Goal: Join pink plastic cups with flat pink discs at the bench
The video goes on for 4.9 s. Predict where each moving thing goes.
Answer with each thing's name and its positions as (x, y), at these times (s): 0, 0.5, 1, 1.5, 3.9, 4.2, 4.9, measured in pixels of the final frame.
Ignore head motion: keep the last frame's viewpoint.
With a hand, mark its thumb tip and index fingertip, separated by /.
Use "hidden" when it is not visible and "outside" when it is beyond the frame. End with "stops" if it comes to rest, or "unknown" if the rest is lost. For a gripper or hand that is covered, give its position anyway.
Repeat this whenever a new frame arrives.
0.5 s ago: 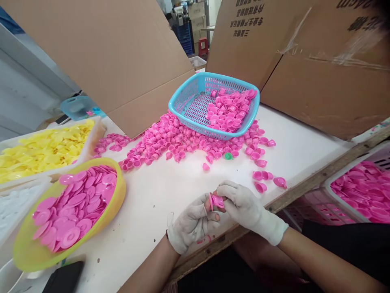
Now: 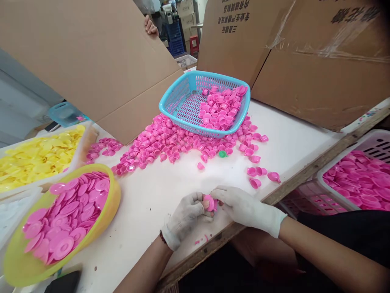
flat pink disc: (208, 203) (214, 209) (213, 209) (213, 208) hidden hidden hidden
handful of pink discs: hidden hidden hidden hidden hidden (98, 178) (188, 193)
left hand: (213, 204)/(212, 205) (215, 207)/(211, 205) (215, 215)/(211, 207) (219, 208)/(212, 207) unknown
right hand: (224, 203)/(216, 209) (216, 208)/(213, 205) (217, 208)/(214, 206) (219, 212)/(214, 206) (220, 203)/(211, 199) (220, 202)/(212, 200) (202, 168)/(197, 159)

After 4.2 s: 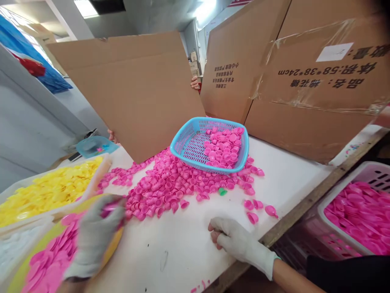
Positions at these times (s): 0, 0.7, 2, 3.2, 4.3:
handful of pink discs: (111, 209) (188, 228) hidden (183, 229) (183, 229)
flat pink disc: hidden hidden (188, 225) (211, 244) (213, 250)
small pink cup: hidden hidden (206, 256) (212, 245) (213, 249)
left hand: (126, 204)/(124, 201) (182, 221)/(186, 213) (191, 229)/(191, 228) (213, 242)/(211, 248) (213, 245)/(212, 250)
right hand: (219, 239)/(211, 237) (201, 201)/(197, 191) (213, 256)/(203, 254) (210, 241)/(212, 244) (222, 250)/(219, 251)

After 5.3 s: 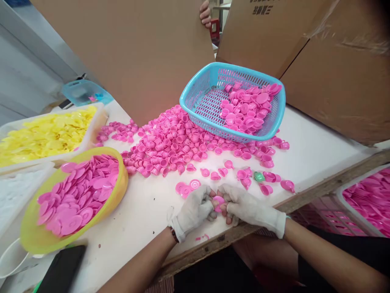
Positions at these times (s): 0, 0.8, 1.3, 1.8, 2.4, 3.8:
flat pink disc: (218, 203) (224, 210) hidden hidden hidden hidden
flat pink disc: hidden hidden (195, 185) (203, 193) (221, 200) (222, 198)
small pink cup: (215, 176) (215, 176) (215, 176) (219, 194) (223, 200) (223, 199)
left hand: (219, 202)/(216, 200) (222, 210)/(221, 217) (193, 185)/(194, 185) (202, 191)/(202, 187) (223, 198)/(219, 197) (223, 202)/(221, 198)
right hand: (224, 209)/(221, 204) (233, 209)/(225, 212) (234, 157)/(229, 144) (225, 197)/(223, 199) (225, 199)/(225, 198) (222, 193)/(223, 198)

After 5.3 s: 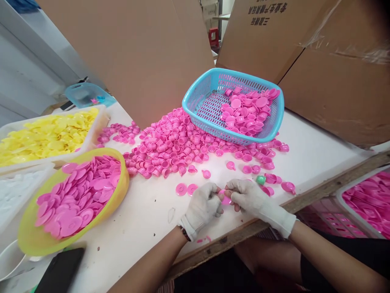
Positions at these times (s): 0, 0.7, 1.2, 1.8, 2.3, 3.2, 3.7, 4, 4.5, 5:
flat pink disc: (193, 190) (193, 190) (194, 191) (197, 194) (219, 194) (217, 195) hidden hidden hidden hidden
small pink cup: (206, 174) (206, 174) (206, 174) (211, 185) (223, 195) (219, 197) hidden hidden hidden hidden
flat pink disc: (181, 189) (181, 189) (181, 189) (181, 189) (181, 189) (181, 189) (181, 189) (199, 187) (218, 195) (215, 197)
small pink cup: (231, 165) (231, 165) (231, 165) (231, 165) (231, 165) (231, 165) (231, 165) (227, 166) (222, 194) (216, 198)
left hand: (224, 194)/(223, 196) (231, 203)/(221, 194) (209, 191)/(208, 184) (195, 193)/(195, 193) (210, 193)/(214, 189) (221, 198)/(214, 195) (180, 189)/(180, 189) (199, 189)/(197, 194) (209, 195)/(220, 196) (219, 197)/(214, 195)
right hand: (226, 193)/(228, 197) (225, 200)/(224, 195) (230, 195)/(228, 190) (217, 187)/(212, 189) (220, 191)/(224, 197) (215, 195)/(218, 195) (248, 145)/(242, 135) (230, 169)/(227, 169) (221, 186)/(219, 192) (218, 194)/(217, 197)

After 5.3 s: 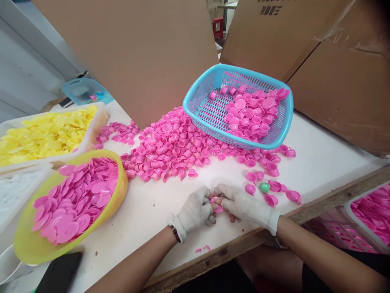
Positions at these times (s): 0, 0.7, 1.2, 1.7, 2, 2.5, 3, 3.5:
flat pink disc: (216, 204) (229, 164) hidden hidden hidden hidden hidden hidden
small pink cup: (218, 204) (230, 163) hidden hidden hidden hidden hidden hidden
handful of pink discs: hidden hidden hidden (104, 184) (105, 187) (59, 197) (179, 202) (155, 224)
left hand: (220, 205)/(213, 202) (190, 197)/(188, 191) (111, 192)/(109, 183) (115, 187)/(113, 179) (116, 191)/(114, 189) (92, 187)/(94, 182) (178, 199)/(179, 192) (218, 210)/(220, 203)
right hand: (219, 203)/(218, 204) (236, 176)/(232, 166) (224, 212)/(219, 201) (224, 213)/(218, 205) (225, 211)/(218, 203) (223, 209)/(218, 203) (258, 188)/(250, 177) (261, 192)/(255, 183)

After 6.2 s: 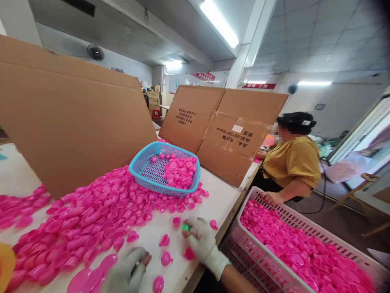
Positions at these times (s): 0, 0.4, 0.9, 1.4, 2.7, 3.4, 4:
small green cup: (186, 229) (204, 213) (204, 210) stops
flat pink disc: hidden hidden hidden hidden (176, 267) outside outside
small pink cup: (158, 284) (158, 284) (158, 284) (165, 289) (164, 288) outside outside
left hand: (142, 254)/(142, 257) (116, 252)/(120, 255) (147, 269)/(153, 262) (164, 292)/outside (164, 289)/(166, 292) (165, 284)/outside (163, 291)/outside
right hand: (189, 231)/(186, 227) (206, 214)/(202, 210) (176, 239)/(169, 243) (172, 239)/(173, 243) (178, 263)/(183, 266) outside outside

